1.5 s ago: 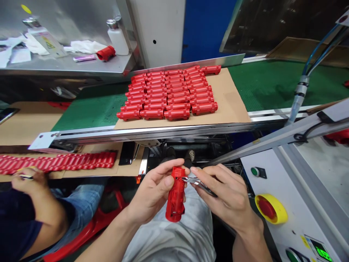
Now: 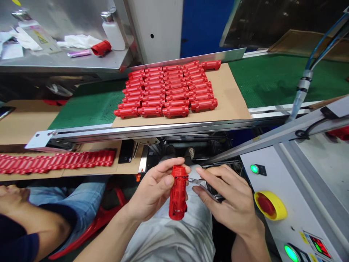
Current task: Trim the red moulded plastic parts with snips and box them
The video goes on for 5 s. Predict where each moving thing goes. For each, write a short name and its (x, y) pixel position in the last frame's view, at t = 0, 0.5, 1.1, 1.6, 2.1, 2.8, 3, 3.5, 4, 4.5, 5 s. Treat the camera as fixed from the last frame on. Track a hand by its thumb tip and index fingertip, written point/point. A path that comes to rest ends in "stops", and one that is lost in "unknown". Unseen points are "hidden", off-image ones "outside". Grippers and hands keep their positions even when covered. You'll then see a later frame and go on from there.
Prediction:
red cylindrical plastic part: (178, 192) (177, 195) (175, 193) (176, 197) (177, 198) (177, 197) (178, 199) (178, 196) (178, 195) (180, 197) (182, 201)
small metal snips: (204, 187) (200, 185) (211, 176) (202, 186) (199, 186) (204, 188) (203, 188) (200, 186) (199, 185) (214, 185) (204, 191)
left hand: (172, 177)/(181, 160) (173, 177)/(182, 162) (170, 174)/(181, 160) (172, 178)/(183, 163) (173, 180)/(184, 164) (175, 179)/(184, 163) (175, 182)/(185, 165) (177, 180)/(185, 163) (176, 179)/(184, 162) (175, 181)/(183, 163) (177, 188)/(184, 167)
right hand: (200, 185)/(197, 171) (205, 183)/(197, 170) (202, 177)/(202, 166) (200, 183)/(193, 170) (204, 181)/(196, 171) (201, 186)/(198, 173) (203, 184)/(196, 172) (204, 183)/(197, 173) (203, 183)/(196, 171) (203, 183)/(203, 170) (203, 187)/(197, 175)

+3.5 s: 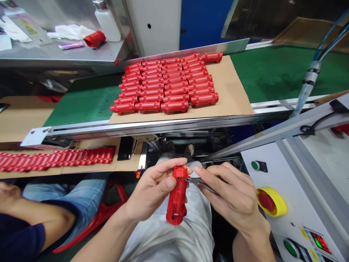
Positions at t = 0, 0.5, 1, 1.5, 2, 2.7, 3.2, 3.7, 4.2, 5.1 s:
red cylindrical plastic part: (178, 195) (177, 194) (179, 195) (181, 200) (184, 188) (187, 182) (174, 168) (176, 177) (188, 188) (188, 193)
small metal snips: (200, 184) (199, 183) (214, 183) (204, 189) (234, 174) (234, 188) (231, 187) (220, 179) (214, 177) (214, 190)
left hand: (176, 178)/(185, 160) (175, 178)/(184, 159) (174, 179)/(183, 161) (176, 186)/(184, 164) (178, 189)/(176, 158) (169, 192)/(165, 151) (165, 161)/(171, 150) (171, 178)/(173, 161) (186, 195)/(201, 174) (181, 193)/(197, 177)
right hand: (205, 181)/(197, 170) (204, 181)/(196, 169) (203, 180)/(203, 167) (203, 185)/(197, 172) (218, 176)/(216, 174) (201, 197)/(220, 189) (213, 186)/(215, 184) (203, 184)/(201, 179) (199, 182)/(194, 180) (190, 191)/(190, 189)

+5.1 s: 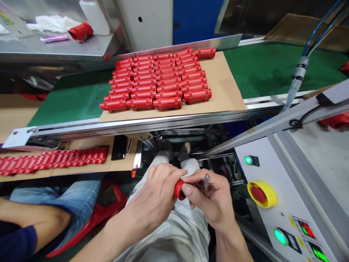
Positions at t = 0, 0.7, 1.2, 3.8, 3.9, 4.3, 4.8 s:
red cylindrical plastic part: (181, 189) (182, 187) (184, 187) (70, 195) (69, 198) (81, 196) (91, 195)
small metal snips: (206, 185) (208, 184) (208, 186) hidden (112, 170) (112, 180) (111, 180)
left hand: (174, 190)/(190, 173) (176, 190)/(189, 171) (176, 188)/(189, 171) (86, 207)/(83, 166) (83, 208)/(79, 167) (99, 205)/(84, 169) (110, 206)/(92, 170)
right hand: (183, 187)/(183, 185) (189, 183)/(185, 179) (188, 181)/(184, 183) unknown

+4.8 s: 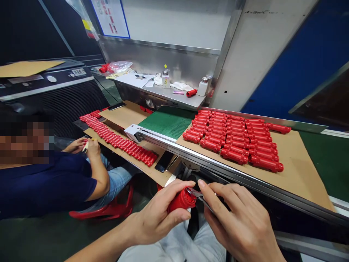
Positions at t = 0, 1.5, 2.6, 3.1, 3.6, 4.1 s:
red cylindrical plastic part: (182, 200) (181, 202) (120, 231) outside outside (68, 231)
small metal snips: (203, 200) (199, 198) hidden hidden (112, 227) (117, 205)
left hand: (186, 217)/(191, 184) (186, 219)/(191, 184) (129, 260)/(136, 196) outside/(92, 231) outside/(90, 221) (87, 244)/(82, 197)

